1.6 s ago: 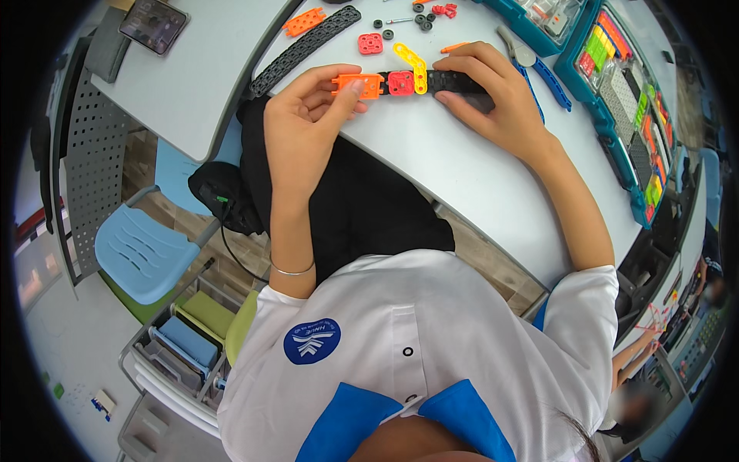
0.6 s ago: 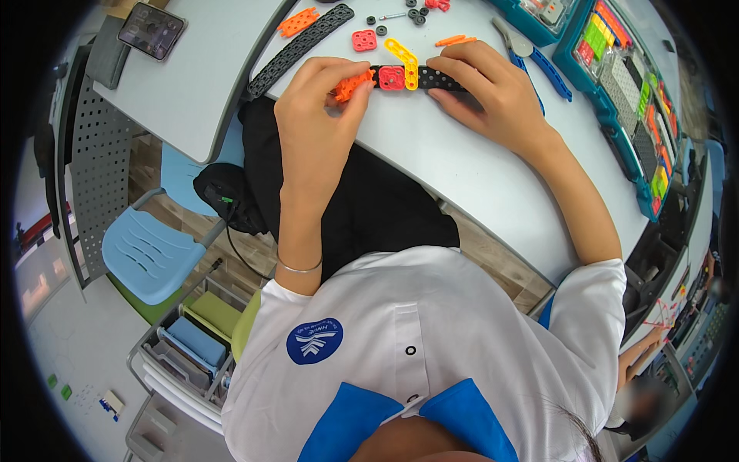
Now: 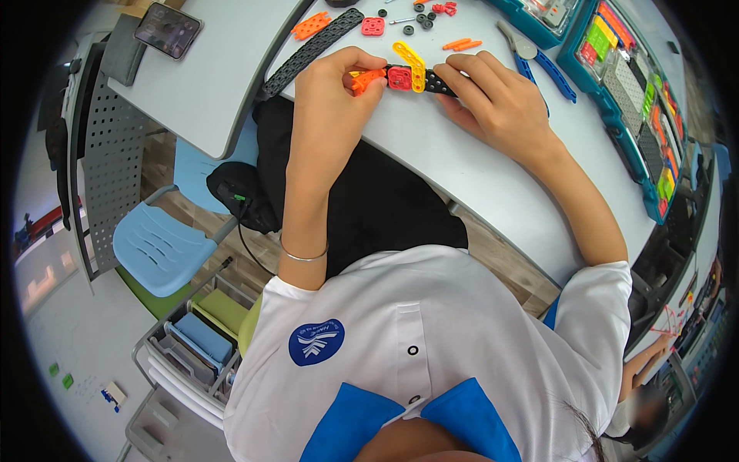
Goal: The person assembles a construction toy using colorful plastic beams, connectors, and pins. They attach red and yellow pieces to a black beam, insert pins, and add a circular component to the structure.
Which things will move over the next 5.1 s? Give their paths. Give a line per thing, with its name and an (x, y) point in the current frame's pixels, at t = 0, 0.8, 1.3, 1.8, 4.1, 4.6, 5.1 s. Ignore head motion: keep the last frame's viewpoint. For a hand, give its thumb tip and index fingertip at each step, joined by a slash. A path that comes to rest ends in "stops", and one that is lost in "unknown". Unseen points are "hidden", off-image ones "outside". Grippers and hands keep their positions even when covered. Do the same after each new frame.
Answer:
black perforated beam with red and yellow pieces: (439, 81) (443, 79) (443, 78) (443, 80) (452, 92) (436, 86) (432, 85)
left hand: (383, 82)/(379, 65) (381, 90)/(384, 63) (358, 90)/(362, 58) (358, 84)/(362, 59) (355, 75)/(353, 53) (357, 74)/(353, 55) (364, 82)/(358, 72)
right hand: (447, 96)/(443, 72) (445, 92)/(444, 68) (445, 90)/(446, 67) (444, 92)/(444, 69) (659, 368)/(702, 355) (444, 109)/(443, 75) (448, 104)/(440, 80)

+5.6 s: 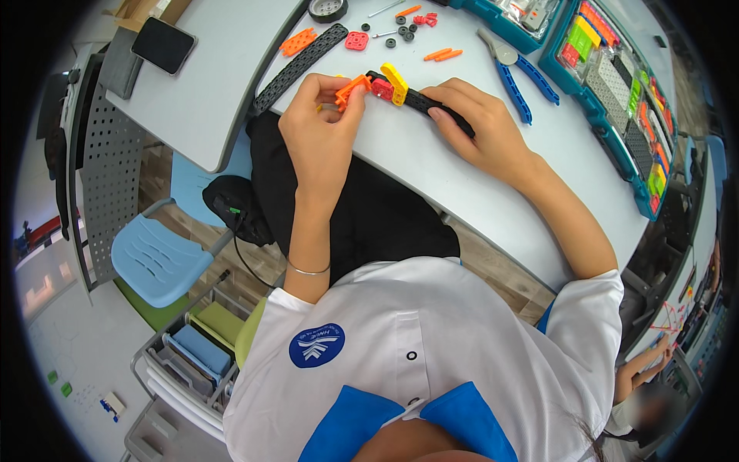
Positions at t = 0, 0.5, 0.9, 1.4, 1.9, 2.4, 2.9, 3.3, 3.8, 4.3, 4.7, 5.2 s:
black perforated beam with red and yellow pieces: (421, 102) (422, 108) (420, 113) (420, 116) (422, 114) (442, 118) (455, 121) (444, 130) (422, 155) (400, 168) (409, 169) (426, 180)
orange perforated plate: (351, 90) (356, 102) (351, 113) (354, 118) (344, 117) (386, 141) (415, 148) (446, 131) (430, 120) (443, 131) (451, 128) (458, 134)
left hand: (359, 88)/(347, 88) (373, 89)/(367, 76) (383, 102)/(370, 80) (377, 101)/(372, 89) (363, 95)/(360, 87) (405, 119)/(389, 110) (431, 150)/(411, 109) (421, 142)/(407, 108) (393, 134)/(392, 90) (405, 150)/(404, 110) (408, 157)/(404, 108) (428, 166)/(412, 116)
right hand: (433, 116)/(426, 96) (435, 122)/(426, 101) (437, 125)/(426, 106) (437, 127)/(425, 109) (439, 126)/(430, 109) (405, 191)/(402, 148) (423, 171)/(422, 152) (479, 135)/(459, 141) (431, 137)/(431, 110) (435, 152)/(429, 121) (443, 151)/(433, 115) (450, 156)/(433, 116)

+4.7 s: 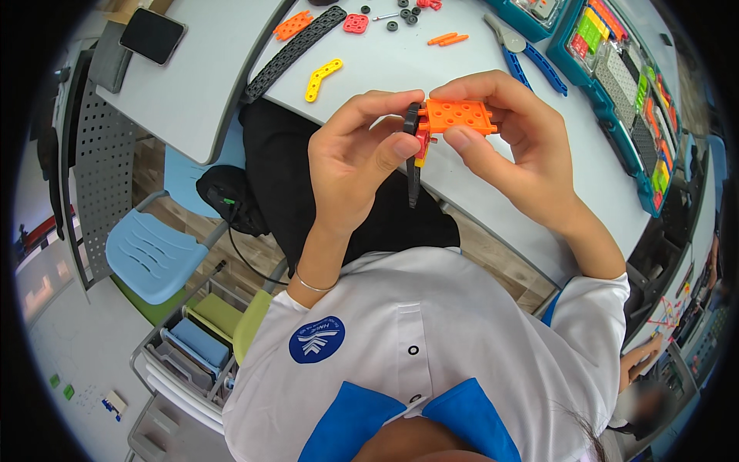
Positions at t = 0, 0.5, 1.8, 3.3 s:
black perforated beam with red and yellow pieces: (413, 159) (430, 170) (444, 146) (445, 95)
orange perforated plate: (458, 117) (466, 123) (383, 116) (387, 103)
orange perforated plate: (292, 24) (292, 24) (292, 24) (316, 23)
left hand: (413, 147)/(408, 94) (434, 156)/(417, 102) (396, 159)/(383, 84) (323, 30)/(311, 20)
right hand: (450, 141)/(440, 102) (457, 146)/(439, 103) (468, 157)/(449, 141) (441, 106)/(437, 53)

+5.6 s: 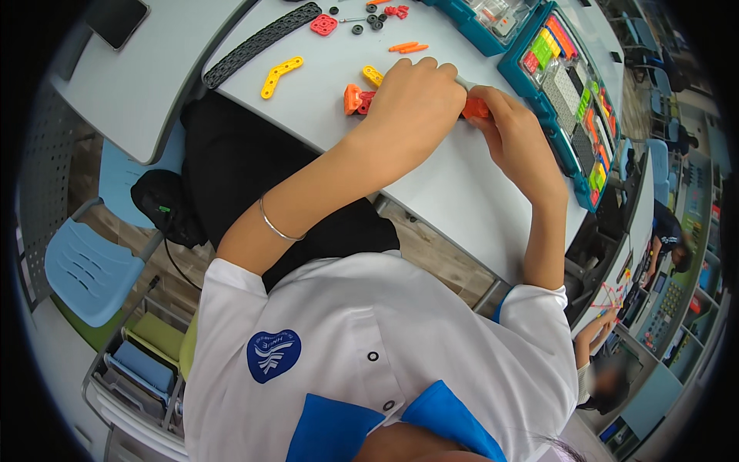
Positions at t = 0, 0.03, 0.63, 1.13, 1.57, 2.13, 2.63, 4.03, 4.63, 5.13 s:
black perforated beam with red and yellow pieces: (416, 105) (414, 106) (372, 87) stops
orange perforated plate: (352, 99) (350, 99) (296, 94) stops
orange perforated plate: (475, 109) (473, 108) (429, 82) (435, 80) stops
left hand: (439, 110)/(433, 103) (439, 109)/(434, 102) (263, 36)/(263, 16) outside outside outside outside outside outside outside
right hand: (474, 117)/(472, 96) (474, 116)/(472, 95) (423, 97)/(422, 77) (422, 86)/(430, 67) outside outside outside outside outside outside

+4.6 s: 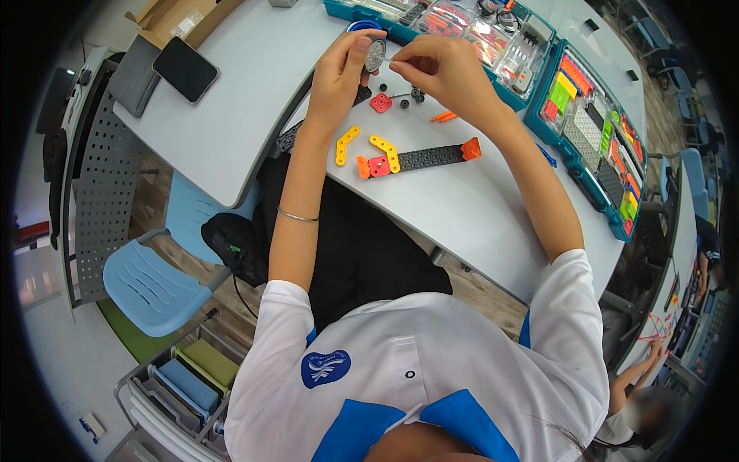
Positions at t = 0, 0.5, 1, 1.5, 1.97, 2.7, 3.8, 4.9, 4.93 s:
gray wheel with black tire: (373, 54) (373, 55) (315, 50) (329, 62) hidden hidden hidden (319, 61) (319, 61)
thin metal axle: (388, 60) (388, 62) (407, 48) (427, 35) (401, 43) (405, 50) (406, 44) (408, 54) (408, 54)
small red connector: (429, 83) (429, 83) (429, 83) (429, 83) (429, 83) (429, 83) (428, 42) (426, 50) (426, 50)
small dark ring spacer: hidden hidden hidden hidden hidden (426, 46) (386, 49) (394, 59) (394, 59)
left hand: (365, 38)/(386, 38) (379, 46)/(386, 40) (342, 41)/(331, 27) (348, 46)/(339, 34) (383, 60)/(384, 52) (379, 59)/(383, 54) (377, 56)/(381, 53) (380, 66)/(386, 65) (381, 67)/(387, 66)
right hand: (394, 68)/(398, 62) (394, 70)/(400, 64) (407, 61)/(413, 55) (424, 48)/(425, 53) (410, 78)/(415, 69) (423, 56)/(426, 45) (436, 47)/(432, 39) (432, 49)/(417, 46) (431, 49)/(417, 45)

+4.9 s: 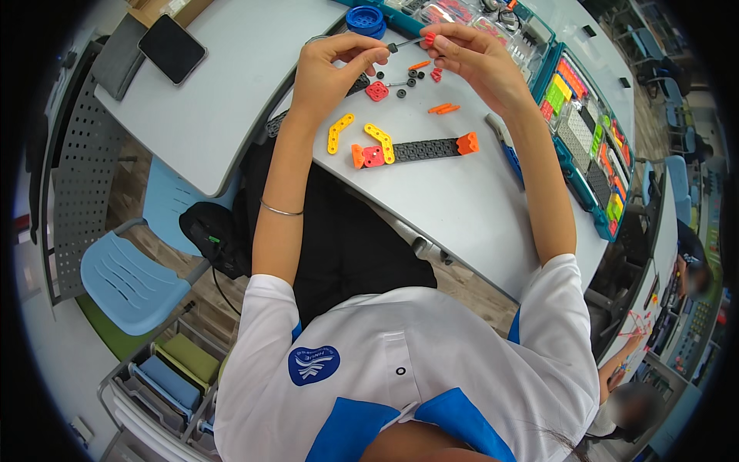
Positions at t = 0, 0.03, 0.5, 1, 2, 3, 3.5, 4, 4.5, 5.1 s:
thin metal axle: (408, 43) (408, 43) (408, 51) (401, 36) (407, 45) (399, 26) (403, 34) (408, 44) (406, 33) (407, 34)
small red connector: (427, 40) (427, 41) (425, 49) (428, 33) (425, 39) (385, 33) (391, 38) (397, 47) (390, 36) (392, 38)
small dark ring spacer: (393, 47) (392, 47) (394, 54) (385, 43) (394, 52) (379, 37) (385, 42) (391, 48) (382, 38) (385, 41)
small dark ring spacer: (412, 73) (412, 73) (412, 73) (412, 73) (412, 73) (411, 74) (416, 58) (422, 37) (427, 29) (425, 28)
left hand: (378, 53)/(384, 52) (379, 54)/(385, 54) (381, 58)/(385, 53) (377, 50)/(379, 47) (386, 61)/(387, 57) (373, 44)/(374, 39) (379, 49)/(381, 47) (383, 53)/(384, 51) (375, 45)/(375, 41) (377, 48)/(379, 45)
right hand: (435, 40)/(418, 36) (433, 40)/(418, 35) (427, 48)/(416, 47) (436, 33)/(420, 33) (424, 51)/(425, 34) (418, 83)/(415, 71) (426, 61)/(426, 51) (426, 45)/(428, 39) (432, 35)/(427, 28) (429, 39)/(425, 30)

